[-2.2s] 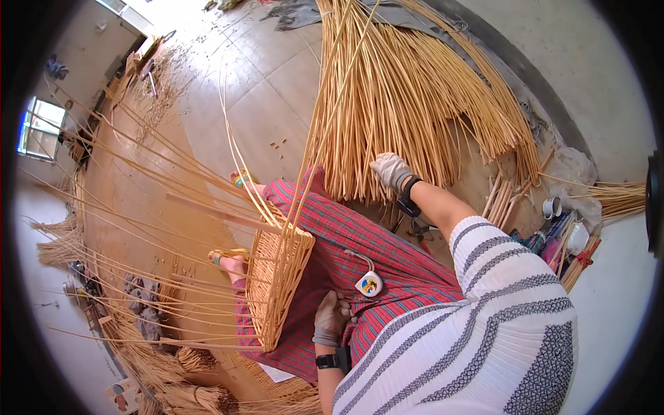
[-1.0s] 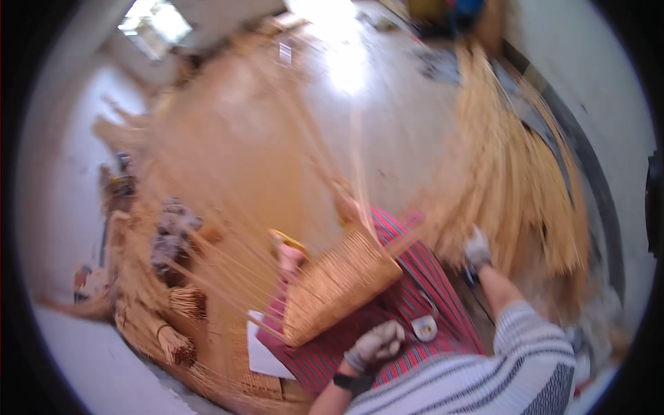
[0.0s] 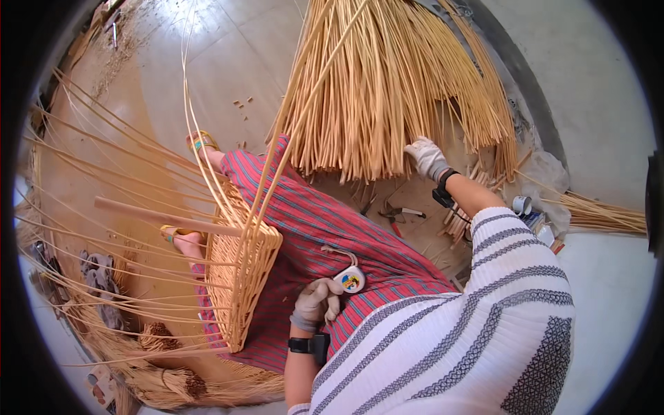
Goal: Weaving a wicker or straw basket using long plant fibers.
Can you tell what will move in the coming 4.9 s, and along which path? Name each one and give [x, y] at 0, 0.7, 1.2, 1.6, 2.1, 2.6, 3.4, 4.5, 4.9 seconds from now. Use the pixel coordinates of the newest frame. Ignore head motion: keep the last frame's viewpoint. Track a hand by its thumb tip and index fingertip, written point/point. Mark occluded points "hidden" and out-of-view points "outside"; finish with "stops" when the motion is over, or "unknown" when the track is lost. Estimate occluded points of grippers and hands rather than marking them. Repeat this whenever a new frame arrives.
long wicker strand: hidden hidden hidden hidden hidden hidden [356, 70] [290, 233] [290, 238]
left hand: [316, 286]/[337, 290] [315, 286]/[336, 289] [329, 322]/[334, 303] unknown
right hand: [410, 161]/[403, 154] [347, 144]/[362, 127] [371, 139]/[369, 129] [372, 149]/[376, 140] [375, 154]/[378, 147] [374, 155]/[379, 145] [371, 83]/[360, 86] [261, 276]/[257, 271] [256, 290]/[253, 286]

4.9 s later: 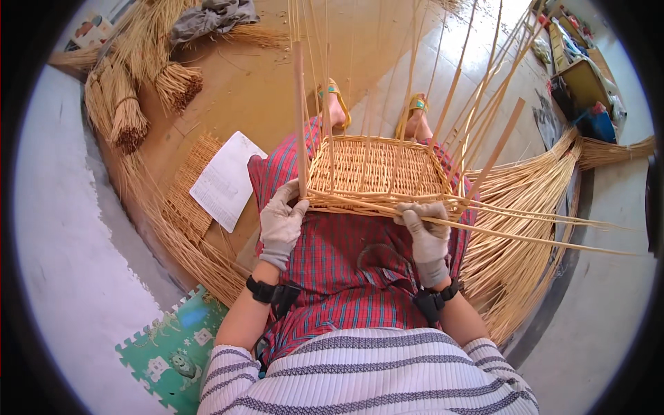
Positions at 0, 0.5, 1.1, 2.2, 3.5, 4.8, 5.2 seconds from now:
long wicker strand: [508, 236] [503, 208] [507, 187] [502, 204] [533, 184] [275, 23] [456, 69]
left hand: [305, 203]/[302, 181] [325, 187]/[323, 177] [342, 195]/[342, 195] [341, 195]/[334, 187] [363, 192]/[342, 197] [394, 187]/[389, 195] [393, 173]/[386, 184]
right hand: [408, 213]/[417, 210] [399, 202]/[406, 202] [389, 198]/[396, 199] [400, 198]/[407, 199] [453, 190]/[434, 196] [417, 112]/[422, 88] [410, 130]/[432, 122]

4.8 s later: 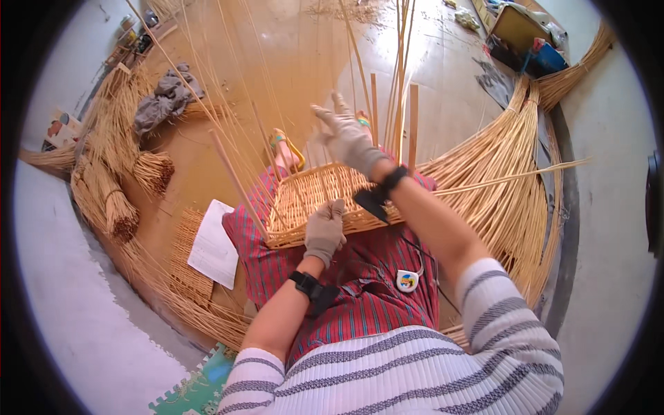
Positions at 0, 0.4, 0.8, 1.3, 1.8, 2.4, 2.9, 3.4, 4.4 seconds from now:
long wicker strand: [202, 104] [357, 78] [428, 94] [534, 139] [496, 160] hidden hidden hidden hidden
left hand: [344, 203]/[345, 212] [337, 191]/[339, 203] [340, 199]/[338, 207] [342, 191]/[331, 201] [384, 188]/[385, 191] [354, 207]/[344, 187] [297, 262]/[292, 237] [293, 257]/[285, 233] [291, 253]/[282, 228]
right hand: [333, 132]/[328, 110] [337, 149]/[356, 134] [386, 141]/[385, 129] [443, 184]/[432, 184] [406, 136]/[412, 111] [392, 205]/[382, 178] [386, 224]/[378, 209] [369, 239]/[371, 203] [311, 239]/[305, 208]

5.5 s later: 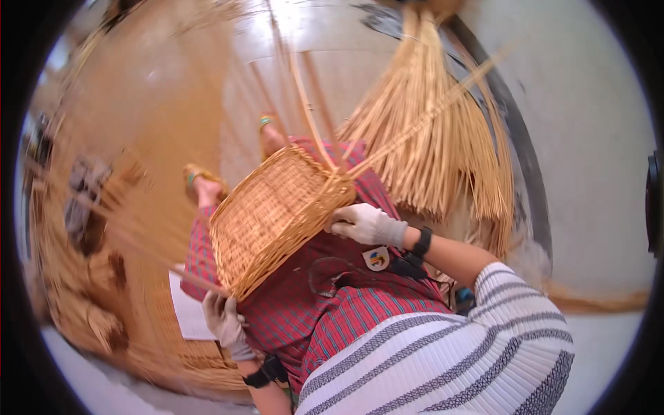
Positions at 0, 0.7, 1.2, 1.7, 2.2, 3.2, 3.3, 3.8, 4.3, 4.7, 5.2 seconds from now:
partly woven wicker basket: [278, 220] [279, 221] [281, 221] [270, 227] [263, 230] [277, 210] [279, 210] [278, 219] stops
long wicker strand: hidden hidden hidden hidden hidden [416, 155] [418, 147] [393, 163] [403, 189] [409, 204] [404, 374]
left hand: [231, 299]/[214, 289] [219, 300]/[214, 286] [214, 298]/[205, 284] [213, 299]/[206, 286] [199, 303]/[199, 294] [215, 288]/[215, 283] [217, 287]/[216, 282] [321, 272]/[312, 249] [316, 291]/[318, 274] [238, 305]/[228, 297] [199, 321]/[182, 316]
right hand: [335, 231]/[328, 229] [333, 231]/[328, 233] [332, 232]/[327, 236] [396, 174]/[397, 174] [383, 193]/[387, 197] [398, 181]/[395, 185] [402, 175]/[397, 181] [345, 280]/[338, 287] [333, 268]/[321, 267] [293, 251]/[281, 281] [279, 396]/[285, 383]

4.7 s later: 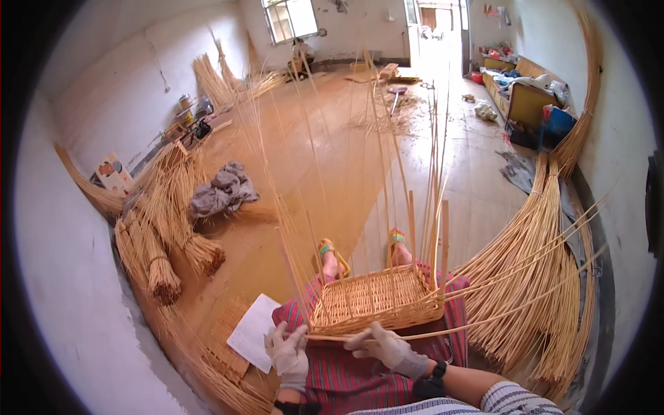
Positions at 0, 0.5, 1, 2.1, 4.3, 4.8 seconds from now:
partly woven wicker basket: [376, 301] [376, 301] [376, 301] [361, 300] [369, 297] [375, 297]
long wicker strand: [472, 325] [374, 409] outside [457, 277] [477, 256] [316, 254]
left hand: [304, 339]/[302, 328] [267, 327]/[255, 316] [304, 329]/[277, 308] [287, 300]/[319, 315] [348, 308]/[336, 299] [362, 310]/[356, 319]
right hand: [375, 321]/[351, 338] [286, 399]/[297, 399] [295, 400]/[293, 392] [376, 312]/[383, 315] [425, 298]/[431, 295] [336, 261]/[328, 225]

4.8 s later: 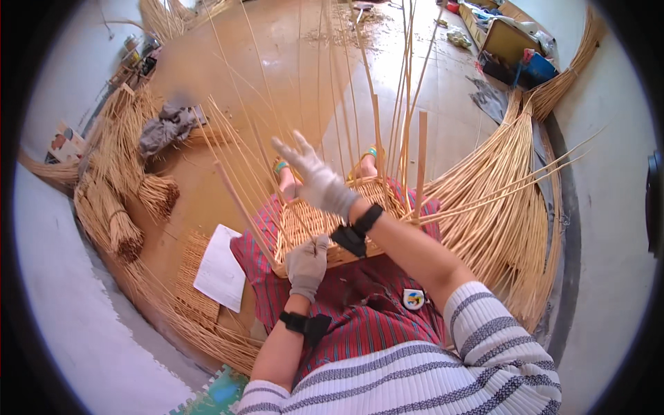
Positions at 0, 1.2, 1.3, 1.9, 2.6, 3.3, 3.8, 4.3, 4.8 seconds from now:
partly woven wicker basket: [337, 223] [338, 226] [340, 226] [353, 217] [312, 217] [337, 227] [338, 183] stops
long wicker strand: [265, 178] [462, 174] [464, 172] [501, 187] hidden hidden hidden hidden hidden
left hand: [324, 239]/[319, 249] [365, 221]/[363, 233] [363, 223]/[360, 234] [301, 205]/[284, 186] [203, 292]/[247, 278] [230, 251]/[221, 238] [282, 186]/[279, 177] [286, 201]/[283, 204] [287, 192]/[286, 185]
right hand: [290, 185]/[278, 143] [373, 159]/[372, 133] [392, 172]/[394, 147] [428, 229]/[430, 227] [383, 240]/[376, 209] [384, 211]/[387, 195] [388, 173]/[388, 170] [387, 182]/[382, 171] [387, 172]/[386, 171]

